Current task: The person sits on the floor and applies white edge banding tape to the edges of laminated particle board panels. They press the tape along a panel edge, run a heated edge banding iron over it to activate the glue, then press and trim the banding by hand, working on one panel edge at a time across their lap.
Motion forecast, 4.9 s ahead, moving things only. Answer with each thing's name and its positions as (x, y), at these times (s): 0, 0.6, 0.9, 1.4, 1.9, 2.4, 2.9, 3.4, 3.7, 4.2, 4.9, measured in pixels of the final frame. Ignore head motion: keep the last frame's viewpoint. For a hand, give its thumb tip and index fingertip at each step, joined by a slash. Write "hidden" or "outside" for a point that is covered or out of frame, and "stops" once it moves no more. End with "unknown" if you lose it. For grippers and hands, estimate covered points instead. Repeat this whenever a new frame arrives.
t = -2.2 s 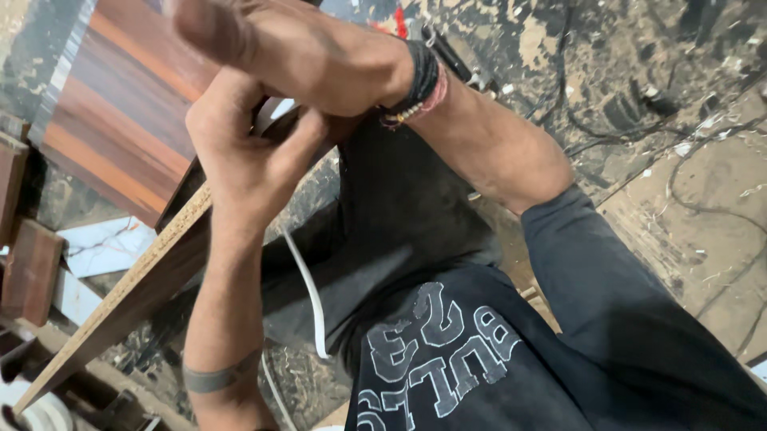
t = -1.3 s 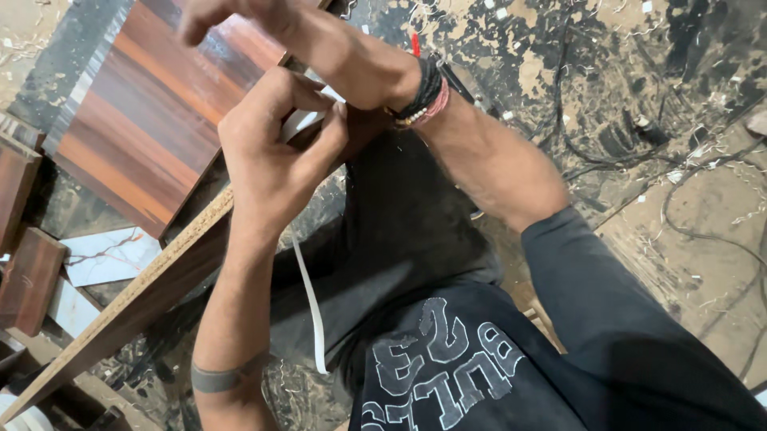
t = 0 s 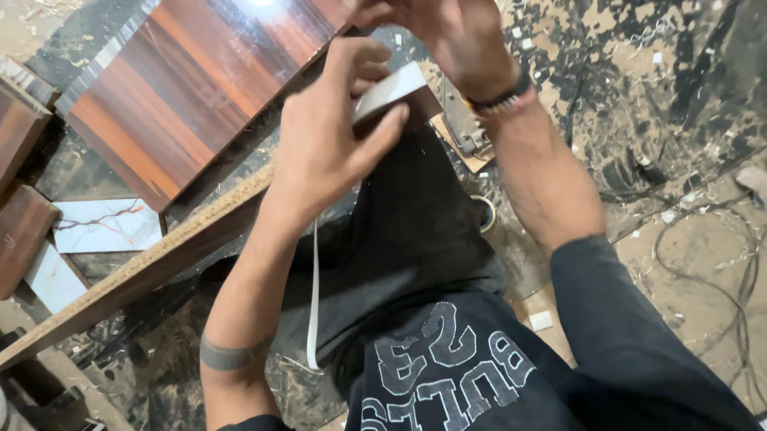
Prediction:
long brown laminated particle board panel: (234, 215) (236, 221) (240, 209) (243, 202) (203, 225) (225, 227) (233, 224) (278, 209) (270, 212) (265, 220) (272, 203)
white edge banding strip: (319, 198) (274, 187) (275, 177) (274, 174) (238, 210) (242, 197) (235, 198) (289, 176) (272, 172) stops
left hand: (400, 110)/(371, 53) (267, 204)/(248, 167) (266, 193)/(251, 165) (264, 191)/(249, 166) (185, 265)/(158, 237) (202, 235)/(186, 219) (195, 239)/(180, 228) (271, 200)/(257, 189) (241, 222)/(239, 221) (233, 227)/(224, 213) (338, 84)/(315, 57)
right hand: outside (460, 84)/(455, 51) (459, 75)/(457, 41) (465, 73)/(460, 52) (420, 88)/(430, 55) (412, 67)/(406, 47) (351, 106)/(340, 95) (436, 39)/(418, 33) (352, 119)/(343, 95) (350, 122)/(339, 103) (350, 117)/(340, 102)

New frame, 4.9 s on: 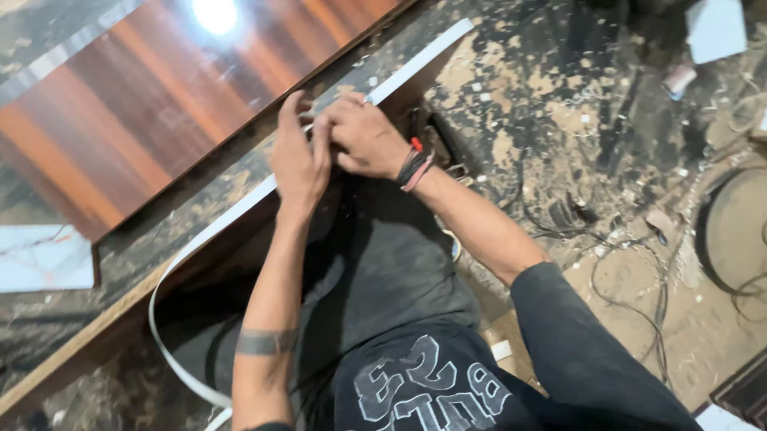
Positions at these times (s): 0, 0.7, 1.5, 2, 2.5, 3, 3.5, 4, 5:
long brown laminated particle board panel: (246, 233) (241, 240) (252, 227) (253, 228) (244, 221) (250, 214) (254, 214) (258, 212) (250, 226)
white edge banding strip: (246, 205) (243, 204) (255, 192) (257, 192) (257, 181) (263, 180) (264, 180) (267, 180) (253, 189)
metal iron with black handle: (437, 144) (437, 144) (437, 144) (437, 144) (437, 144) (437, 144) (437, 144) (437, 144) (470, 147)
left hand: (325, 117)/(303, 90) (334, 138)/(323, 127) (369, 112)/(358, 101) (367, 111)/(355, 101) (358, 108)/(347, 96) (361, 111)/(350, 102) (360, 110)/(349, 100) (361, 112)/(350, 103) (366, 108)/(354, 100)
right hand: (331, 150)/(323, 135) (441, 113)/(442, 103) (496, 86)/(471, 103) (455, 115)/(456, 101) (429, 60)/(447, 45) (433, 62)/(442, 54) (436, 54)/(453, 33) (431, 79)/(470, 42) (469, 111)/(470, 114)

